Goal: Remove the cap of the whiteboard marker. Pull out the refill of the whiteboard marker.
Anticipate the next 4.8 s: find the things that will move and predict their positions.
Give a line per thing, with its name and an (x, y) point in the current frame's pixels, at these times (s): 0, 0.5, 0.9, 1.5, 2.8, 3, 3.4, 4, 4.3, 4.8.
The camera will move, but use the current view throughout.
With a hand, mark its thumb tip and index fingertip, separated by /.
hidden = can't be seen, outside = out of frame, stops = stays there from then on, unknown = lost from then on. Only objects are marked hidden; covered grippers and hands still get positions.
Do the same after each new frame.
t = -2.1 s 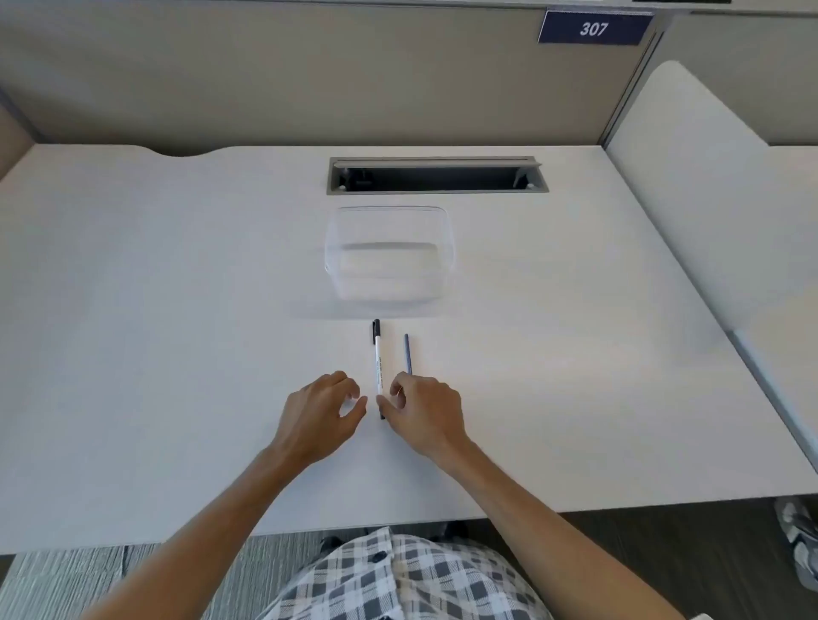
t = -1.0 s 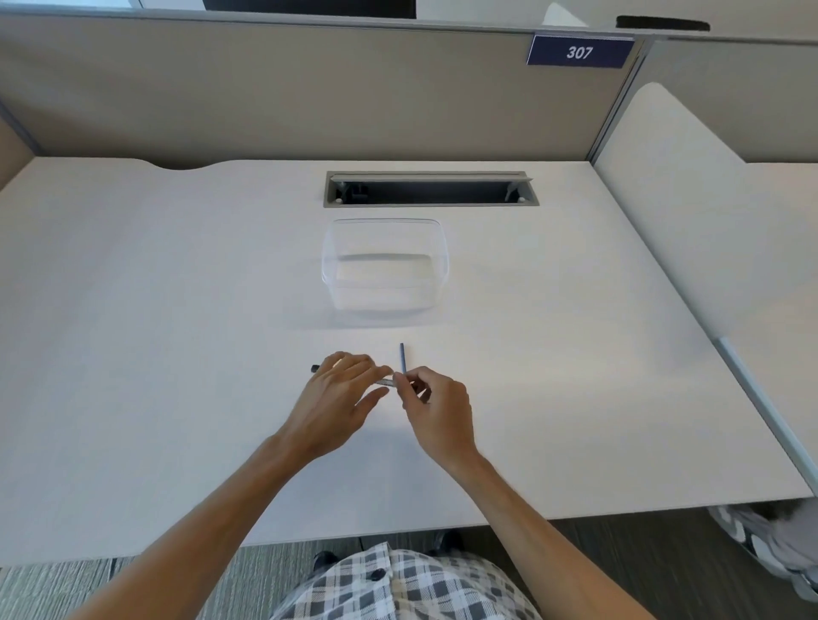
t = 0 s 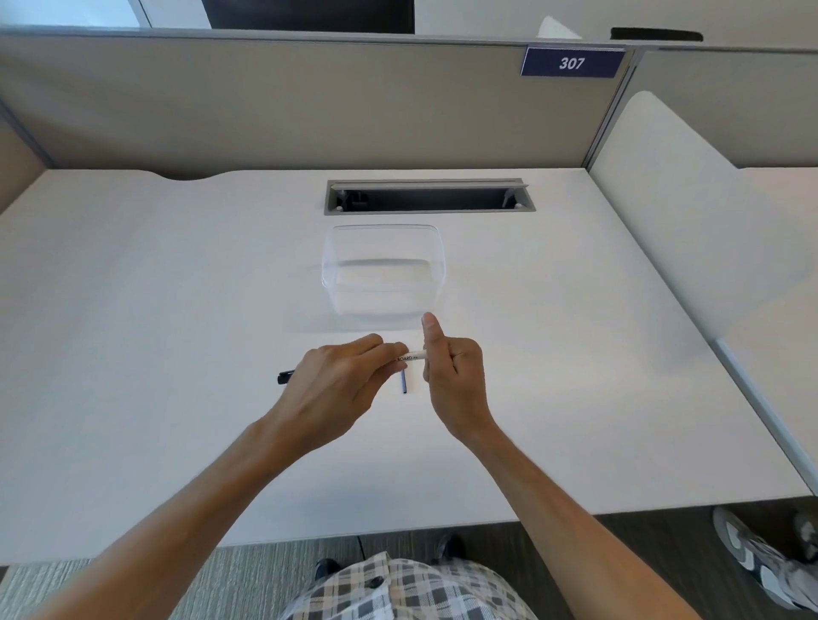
white marker with black cap: (357, 364) (357, 357) (345, 346) (357, 341) (343, 284) (342, 280) (359, 286) (329, 281) (333, 288) (322, 280)
left hand: (397, 359)/(401, 358) (393, 357)/(401, 381) (393, 354)/(389, 343) (396, 340)/(407, 358) (392, 288)/(386, 277) (392, 278)/(384, 272) (394, 286)/(391, 310) (382, 280)/(356, 287) (384, 278)/(367, 296) (374, 283)/(364, 281)
right hand: (428, 318)/(449, 378) (433, 305)/(427, 366) (427, 304)/(439, 368) (442, 284)/(446, 343) (422, 249)/(434, 314) (425, 239)/(436, 305) (437, 233)/(441, 277) (416, 260)/(429, 310) (421, 262)/(425, 304) (408, 270)/(409, 311)

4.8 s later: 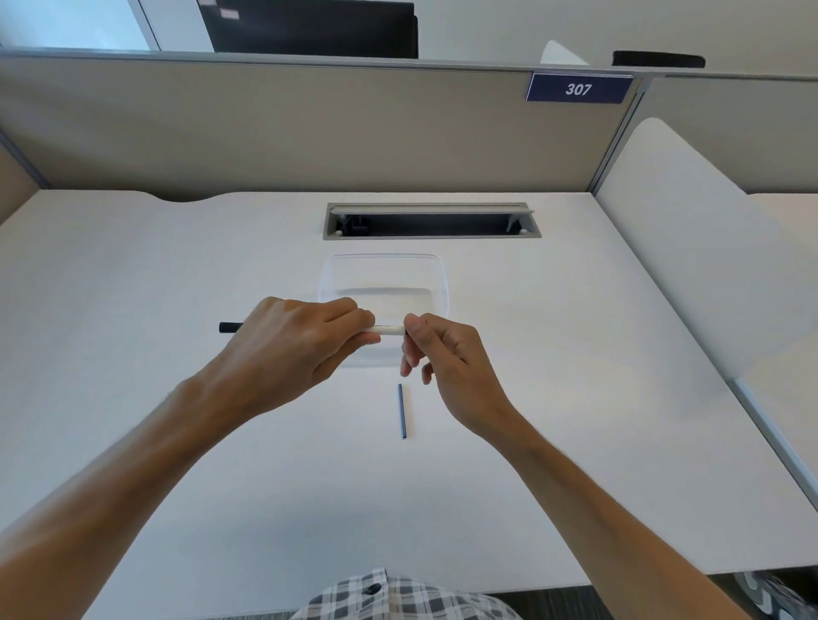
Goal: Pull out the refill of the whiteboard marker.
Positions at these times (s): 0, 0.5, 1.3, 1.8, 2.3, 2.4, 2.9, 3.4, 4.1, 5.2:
white marker with black cap: (314, 329) (328, 337) (312, 340) (309, 339) (308, 342) (308, 343) (308, 349) (308, 346) (310, 353) (306, 354)
left hand: (371, 337)/(361, 331) (375, 336)/(364, 360) (364, 342)/(369, 340) (360, 342)/(365, 336) (359, 344)/(366, 337) (359, 347)/(366, 339) (360, 352)/(365, 348) stops
right hand: (409, 319)/(409, 363) (409, 333)/(407, 344) (402, 342)/(407, 352) (400, 337)/(400, 362) (394, 346)/(401, 339) (402, 336)/(402, 355) (404, 356)/(401, 356) (408, 333)/(403, 364) (400, 349)/(399, 357) (398, 356)/(399, 366)

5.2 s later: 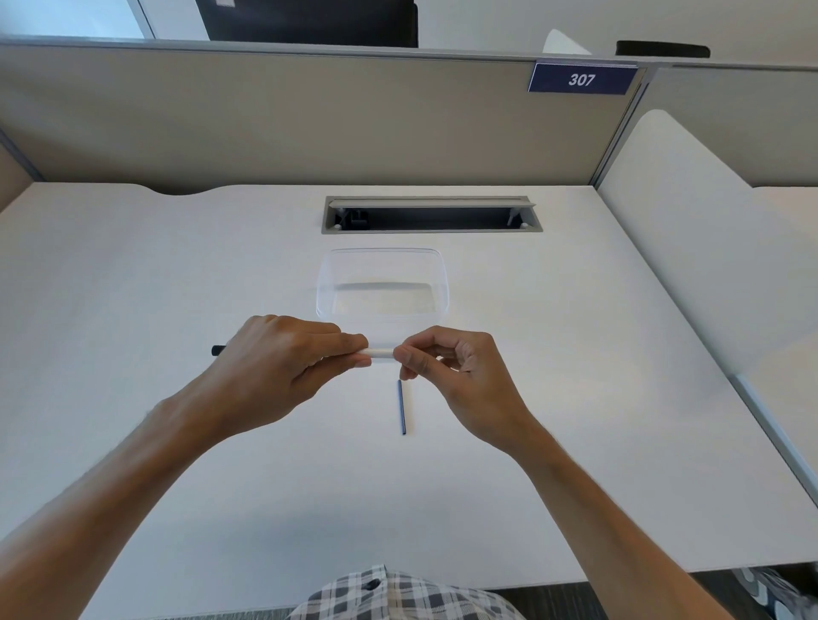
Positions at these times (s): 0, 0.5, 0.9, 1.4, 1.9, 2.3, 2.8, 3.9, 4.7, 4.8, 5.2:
white marker with black cap: (304, 352) (321, 358) (337, 365) (328, 360) (303, 353) (296, 350) (292, 352) (295, 361) (293, 361) (292, 362) (283, 358)
small black end cap: hidden hidden hidden hidden (392, 347) (388, 350) (386, 353) (388, 361) (387, 363) stops
left hand: (360, 355)/(365, 349) (375, 365)/(383, 356) (379, 364)/(420, 349) (369, 356)/(407, 357) (362, 352)/(369, 358) (358, 352)/(373, 346) (351, 356)/(367, 352) (355, 364)/(370, 361) (353, 365)/(368, 361) (349, 366)/(367, 363) (340, 369)/(360, 362)
right hand: (398, 354)/(398, 364) (404, 317)/(432, 380) (406, 319)/(416, 389) (399, 322)/(411, 361) (397, 338)/(397, 368) (388, 353)/(389, 348) (392, 348)/(389, 369) (392, 361)/(395, 358) (388, 362)/(393, 356) (391, 358)/(391, 362) (399, 372)/(395, 366)

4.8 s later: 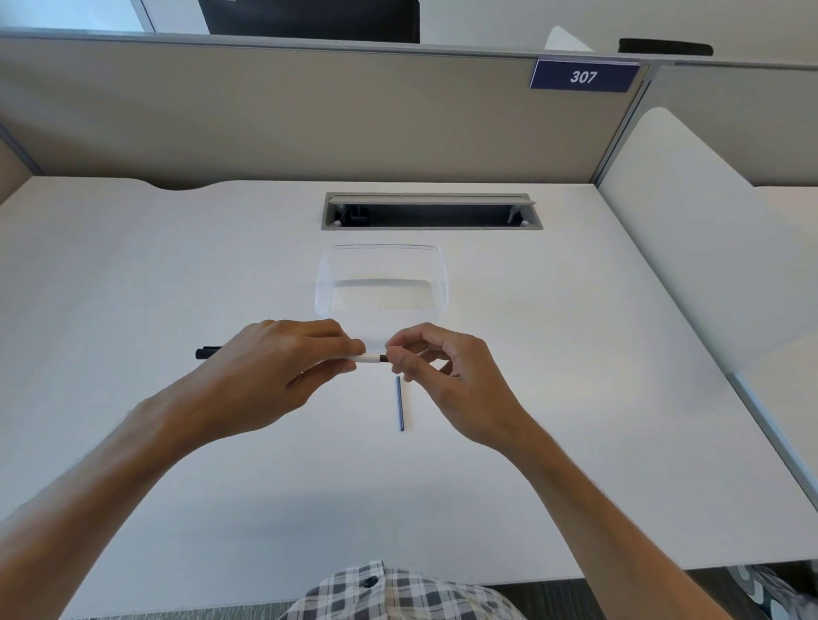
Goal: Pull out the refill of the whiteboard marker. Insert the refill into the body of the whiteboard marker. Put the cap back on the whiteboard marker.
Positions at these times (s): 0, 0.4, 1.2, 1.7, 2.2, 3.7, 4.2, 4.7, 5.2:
white marker with black cap: (290, 355) (281, 351) (245, 363) (232, 368) (242, 372) (322, 387) (349, 383) (372, 373) (340, 380)
small black end cap: (385, 358) (386, 363) (374, 402) (369, 403) stops
left hand: (347, 360)/(365, 358) (339, 363)/(359, 357) (299, 363)/(319, 357) (285, 371)/(307, 364) (295, 374)/(316, 367) (335, 387)/(350, 381) (319, 363)/(327, 340) (282, 425)/(271, 396) (279, 434)/(268, 392)
right hand: (390, 353)/(389, 357) (398, 367)/(393, 361) (371, 420)/(379, 424) (369, 432)/(376, 439) (358, 411)/(366, 408) (372, 387)/(373, 383) (372, 394)/(373, 391) (362, 397)/(365, 395) (337, 398)/(338, 395)

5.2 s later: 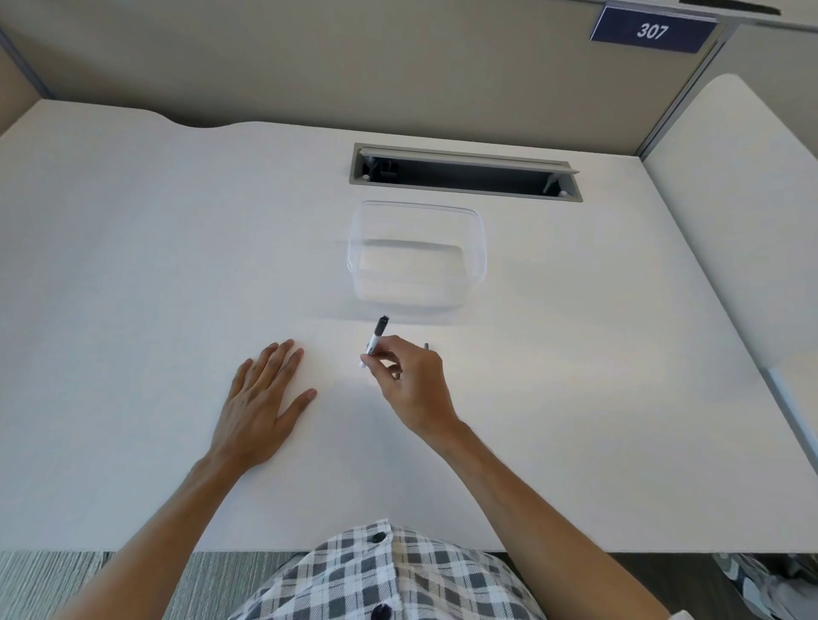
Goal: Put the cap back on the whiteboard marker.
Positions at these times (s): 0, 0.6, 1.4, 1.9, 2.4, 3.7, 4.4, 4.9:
white marker with black cap: (373, 343) (376, 341) (376, 348) (359, 370) (376, 339) (356, 368) (377, 309) (400, 277)
thin blue refill: hidden hidden hidden hidden hidden hidden (354, 375) (367, 361)
right hand: (369, 361)/(370, 358) (372, 352)/(376, 349) (372, 359)/(376, 357) (358, 378)/(364, 372) (370, 348)/(373, 352) (355, 380)/(363, 378) (368, 328)/(373, 328) (401, 299)/(396, 297)

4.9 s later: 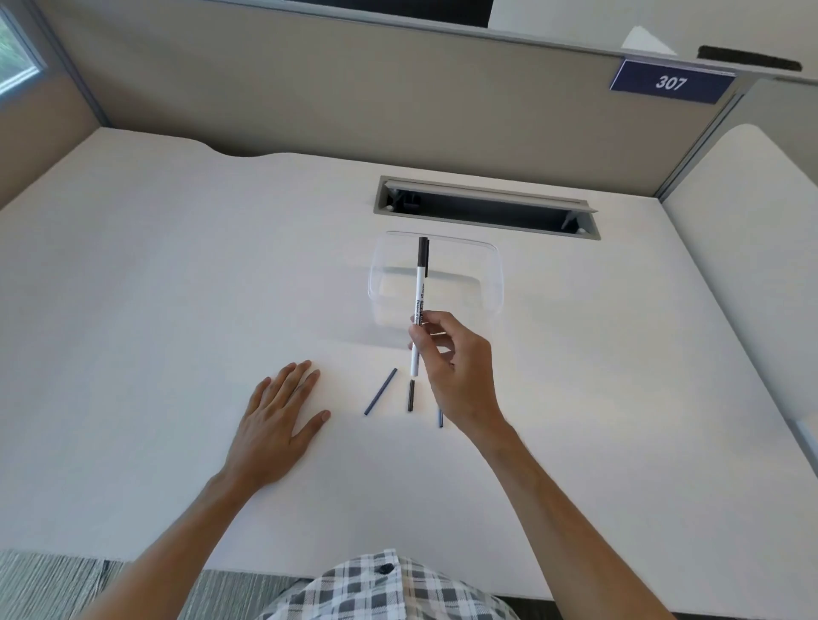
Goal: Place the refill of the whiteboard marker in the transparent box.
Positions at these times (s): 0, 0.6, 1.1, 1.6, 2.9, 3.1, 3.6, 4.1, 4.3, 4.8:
white marker with black cap: (419, 307) (409, 404) (364, 412) (321, 411) (324, 381) (325, 379) (327, 387) (337, 401) (337, 403) (349, 403)
thin blue refill: (381, 391) (381, 391) (381, 391) (380, 388) (421, 274) (425, 279) (444, 285) stops
thin blue refill: (441, 412) (441, 412) (441, 412) (441, 412) (441, 412) (441, 412) (441, 412) (441, 412) (447, 406) (479, 428)
left hand: (319, 410)/(311, 370) (382, 417)/(379, 381) (350, 414)/(355, 404) (311, 412)/(317, 410) (314, 383)/(323, 377) (314, 382)/(324, 375) (317, 392)/(327, 385) (327, 405)/(337, 398) (328, 407)/(337, 399) (337, 405)/(347, 398)
right hand: (419, 328)/(414, 326) (419, 410)/(414, 405) (402, 399)/(398, 392) (395, 391)/(380, 379) (435, 279)/(434, 283) (434, 280)/(438, 285) (450, 357)/(451, 357) (438, 403)/(447, 405) (444, 402)/(446, 406) (460, 410)/(456, 406)

